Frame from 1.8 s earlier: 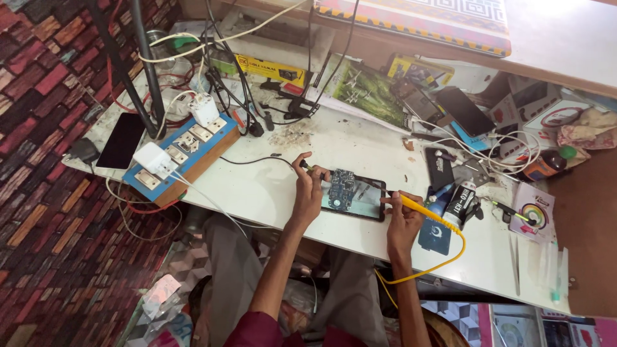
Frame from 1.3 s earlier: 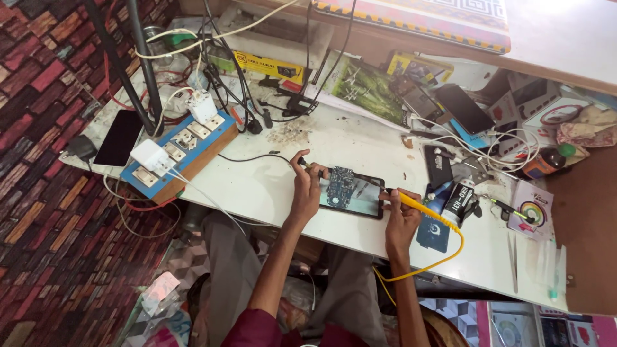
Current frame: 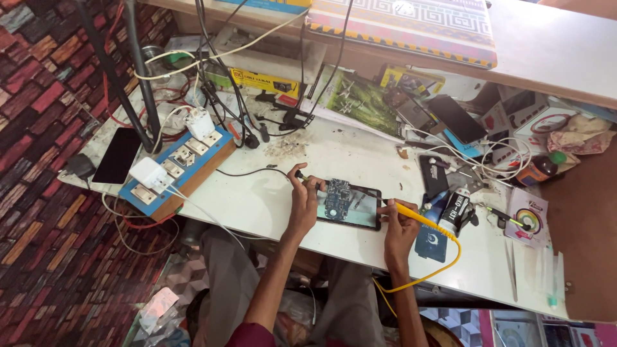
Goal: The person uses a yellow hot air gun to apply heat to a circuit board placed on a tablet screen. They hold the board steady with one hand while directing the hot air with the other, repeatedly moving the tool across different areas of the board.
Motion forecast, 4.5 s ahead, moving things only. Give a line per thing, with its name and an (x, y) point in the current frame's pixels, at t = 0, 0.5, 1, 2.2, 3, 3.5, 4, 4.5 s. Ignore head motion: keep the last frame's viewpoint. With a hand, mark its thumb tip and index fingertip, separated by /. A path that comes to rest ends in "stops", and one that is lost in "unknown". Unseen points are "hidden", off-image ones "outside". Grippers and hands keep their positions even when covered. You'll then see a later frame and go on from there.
right hand: (392, 202)/(391, 203) (392, 203)/(391, 203) (389, 204)/(390, 204) (390, 204)/(391, 206) (393, 204)/(391, 205) (399, 203)/(392, 204) (394, 205)/(389, 205) (403, 207)/(396, 207)

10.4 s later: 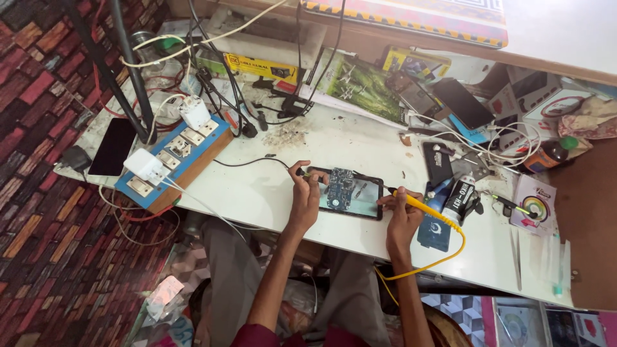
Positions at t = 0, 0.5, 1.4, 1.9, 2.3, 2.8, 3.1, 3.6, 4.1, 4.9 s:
yellow soldering iron: (411, 200) (410, 200) (409, 197) (392, 159) (401, 147) (398, 151) (394, 156) (414, 201) (412, 211) (405, 208)
right hand: (403, 189)/(398, 195) (401, 188)/(396, 194) (398, 185)/(395, 193) (373, 153)/(384, 167) (379, 146)/(387, 156) (382, 151)/(390, 156) (380, 149)/(388, 162) (403, 193)/(401, 189) (404, 200)/(397, 205) (391, 198)/(385, 200)

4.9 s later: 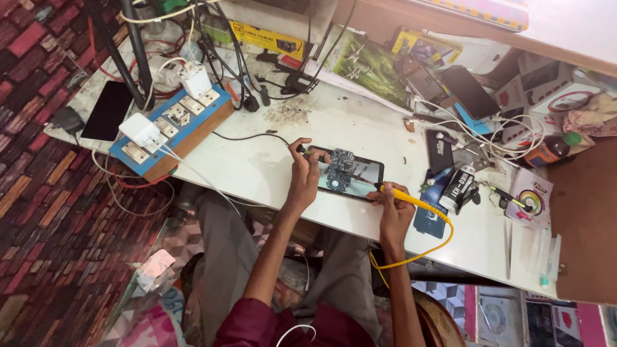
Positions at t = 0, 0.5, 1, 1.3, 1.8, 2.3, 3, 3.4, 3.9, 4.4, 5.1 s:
right hand: (389, 185)/(382, 186) (390, 183)/(384, 184) (392, 185)/(386, 185) (392, 184)/(385, 184) (393, 183)/(387, 183) (394, 183)/(387, 183) (393, 186)/(386, 188) (390, 188)/(386, 191) stops

